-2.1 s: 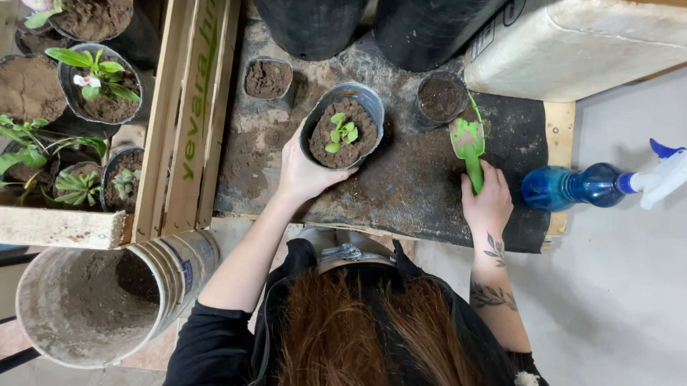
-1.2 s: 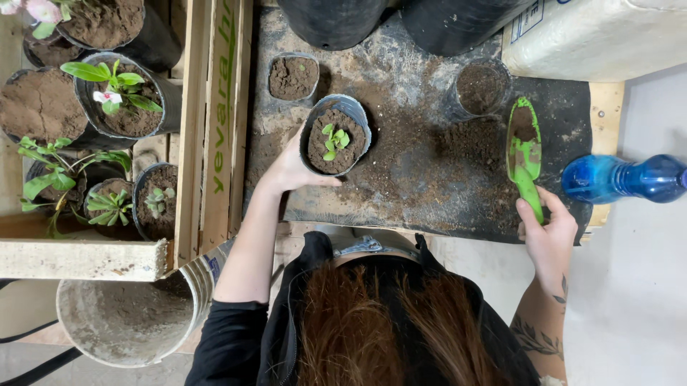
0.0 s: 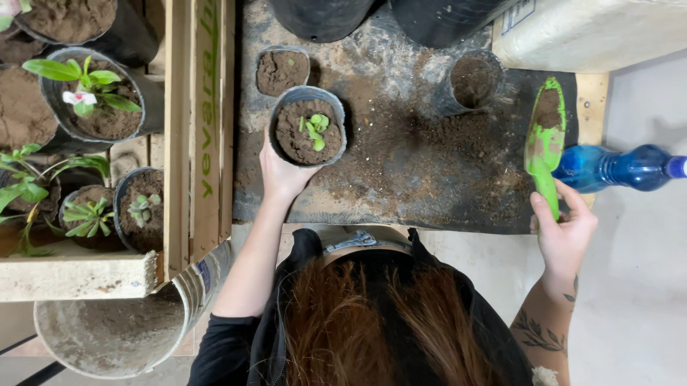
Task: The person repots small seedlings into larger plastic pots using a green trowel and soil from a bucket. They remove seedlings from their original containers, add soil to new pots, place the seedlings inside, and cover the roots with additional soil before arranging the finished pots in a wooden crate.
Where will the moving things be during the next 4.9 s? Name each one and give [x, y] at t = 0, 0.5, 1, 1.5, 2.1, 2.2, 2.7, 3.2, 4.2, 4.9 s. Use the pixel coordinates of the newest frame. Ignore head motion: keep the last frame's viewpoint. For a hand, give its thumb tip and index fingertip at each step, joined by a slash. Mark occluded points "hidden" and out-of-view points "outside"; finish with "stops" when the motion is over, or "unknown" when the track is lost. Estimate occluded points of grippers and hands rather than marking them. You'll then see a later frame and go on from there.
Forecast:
small green seedling: [315, 130] [311, 127] [311, 127] [311, 127] [311, 127] [311, 127] [311, 127] [311, 127] [317, 138] [394, 103]
green plastic trowel: [545, 145] [539, 153] [539, 161] [506, 138] [500, 115] stops
small round dark plastic pot: [470, 83] [470, 83] [466, 86] [417, 153] stops
left hand: [329, 155]/[281, 110] [417, 146]/[420, 116] [456, 122]/[453, 59] [424, 179]/[391, 133] [298, 142]/[280, 115] [305, 148]/[287, 109] [305, 154]/[287, 129] [306, 162]/[290, 137] [300, 145]/[293, 129] [289, 132]/[289, 119]
right hand: [535, 194]/[546, 179] [533, 201]/[541, 187] [536, 210]/[543, 194] [511, 184]/[522, 167] [509, 138]/[530, 119] [494, 107]/[514, 78] [332, 133]/[307, 104] [324, 139]/[300, 116] [319, 135]/[305, 118] [380, 124]/[377, 96]

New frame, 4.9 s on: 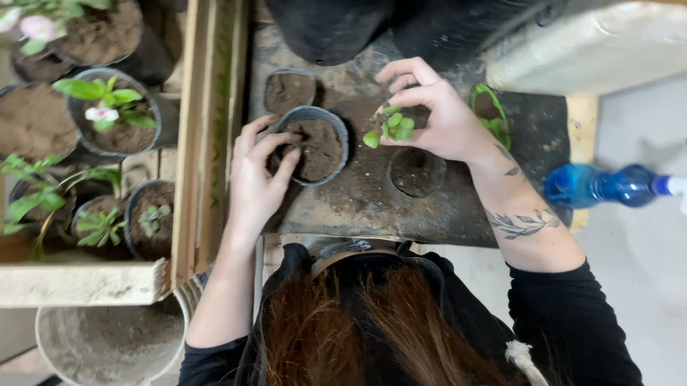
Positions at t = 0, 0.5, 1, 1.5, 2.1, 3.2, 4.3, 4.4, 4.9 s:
larger blue-grey plastic pot: [311, 146] [315, 145] [310, 146] [311, 141] [348, 139] [433, 100] [432, 109] [432, 108] [440, 112]
small green seedling: [392, 125] [542, 203] [543, 208] stops
small round dark plastic pot: [416, 172] [416, 172] [416, 172] [416, 172] [412, 189] [423, 190] stops
left hand: [294, 151]/[294, 138] [306, 150]/[299, 134] [294, 155]/[292, 141] [277, 147]/[293, 126] [303, 139]/[328, 115] [405, 127]/[448, 111] [462, 111]/[437, 108] [457, 102]/[435, 99] [474, 82]/[460, 100]
right hand: [379, 144]/[376, 119] [523, 204]/[535, 197] [534, 211]/[552, 209] [430, 206]/[470, 160] [398, 218]/[413, 169] [410, 139]/[443, 92] [413, 143]/[438, 93] [413, 143]/[439, 92] [422, 154]/[463, 95]

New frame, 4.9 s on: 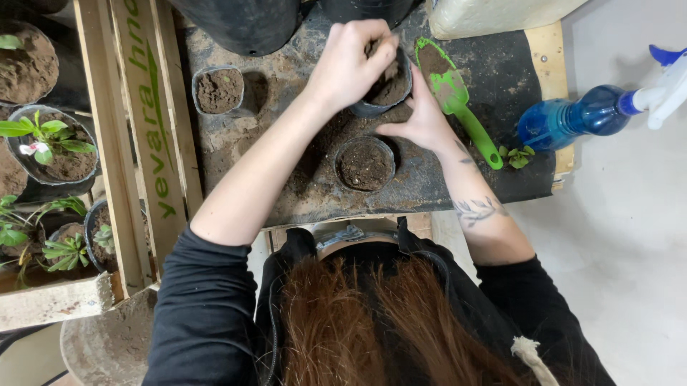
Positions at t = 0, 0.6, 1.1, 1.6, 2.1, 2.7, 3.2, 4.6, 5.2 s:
larger blue-grey plastic pot: [381, 80] [371, 73] [371, 73] [371, 73] [371, 73] [372, 71] [372, 74] [375, 84] [370, 70]
left hand: [390, 41]/[383, 64] [386, 159]/[388, 156] [382, 203]/[375, 173] [390, 202]/[378, 172] [385, 201]/[364, 173] [414, 100]/[378, 64] [390, 103]/[386, 73] [417, 68]/[380, 70] [411, 148]/[390, 144]
right hand: [373, 128]/[402, 57] [403, 176]/[438, 113] [390, 187]/[411, 121] [389, 188]/[401, 121] [383, 193]/[387, 124] [375, 123]/[398, 57] [364, 127]/[385, 75] [368, 127]/[404, 72] [404, 175]/[440, 126]

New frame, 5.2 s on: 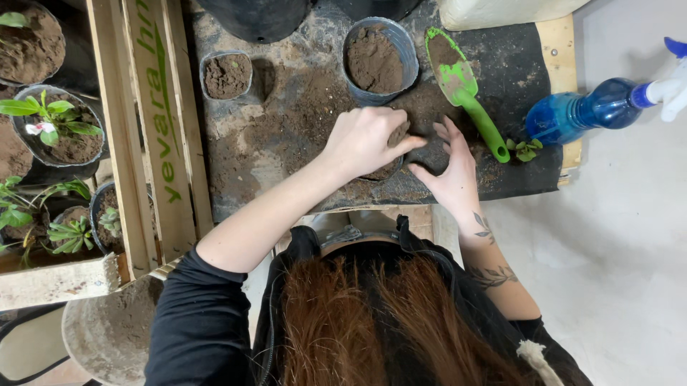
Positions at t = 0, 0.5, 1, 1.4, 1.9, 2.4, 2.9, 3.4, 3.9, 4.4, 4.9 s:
left hand: [418, 138]/[396, 134] [400, 160]/[391, 141] [392, 198]/[385, 160] [389, 186]/[378, 156] [392, 193]/[386, 157] [393, 190]/[389, 157] [388, 194]/[380, 140] [385, 199]/[376, 174] [394, 202]/[385, 167] [377, 176]/[369, 150] [379, 186]/[380, 145]
right hand: [410, 167]/[447, 117] [407, 173]/[437, 126] [404, 165]/[430, 121] [395, 175]/[414, 119] [386, 187]/[392, 135] [381, 184]/[384, 146] [384, 177]/[383, 147] [383, 176]/[383, 150] [382, 175]/[383, 146] [369, 180]/[375, 125] [376, 176]/[370, 131]

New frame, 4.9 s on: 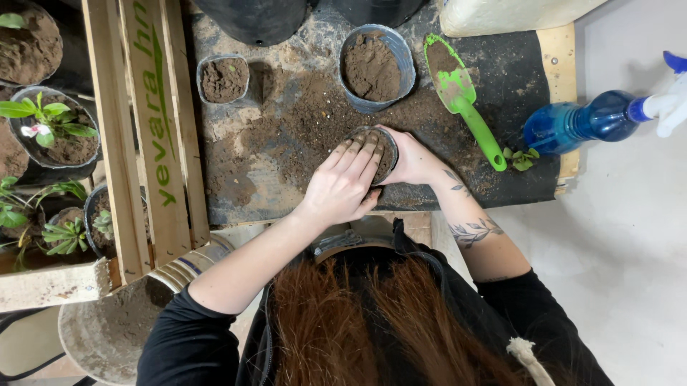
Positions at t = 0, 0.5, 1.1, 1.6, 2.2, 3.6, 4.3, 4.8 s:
left hand: [376, 193]/[378, 152] [370, 196]/[372, 155] [383, 208]/[381, 169] [384, 102]/[392, 84] [360, 106]/[378, 99] [380, 158]/[388, 148] [373, 144]/[381, 124] [369, 91]/[377, 52]
right hand: [374, 183]/[369, 137] [369, 184]/[366, 136] [368, 182]/[366, 141] [366, 184]/[372, 139] [368, 184]/[382, 141] [365, 182]/[382, 144] [365, 181]/[381, 140] [403, 134]/[419, 80]

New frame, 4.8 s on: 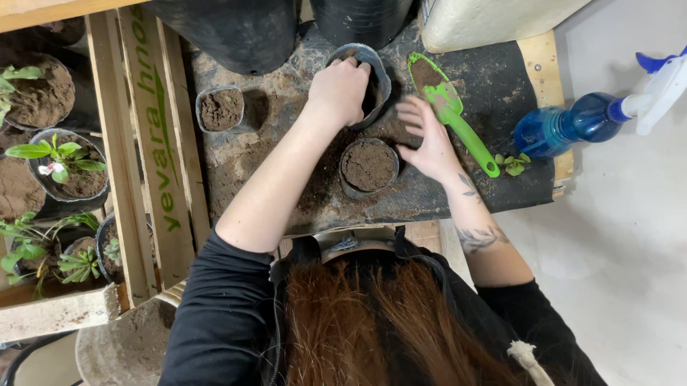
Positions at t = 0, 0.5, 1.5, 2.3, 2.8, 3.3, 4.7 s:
left hand: [358, 109]/[363, 73] [363, 108]/[364, 87] [377, 151]/[394, 136] [392, 214]/[386, 165] [375, 208]/[369, 162] [366, 203]/[364, 177] [346, 192]/[353, 170]
right hand: [394, 148]/[404, 96] [350, 130]/[375, 76] [404, 170]/[434, 119] [392, 199]/[396, 145] [385, 198]/[390, 145] [380, 200]/[386, 153] [387, 192]/[378, 170]

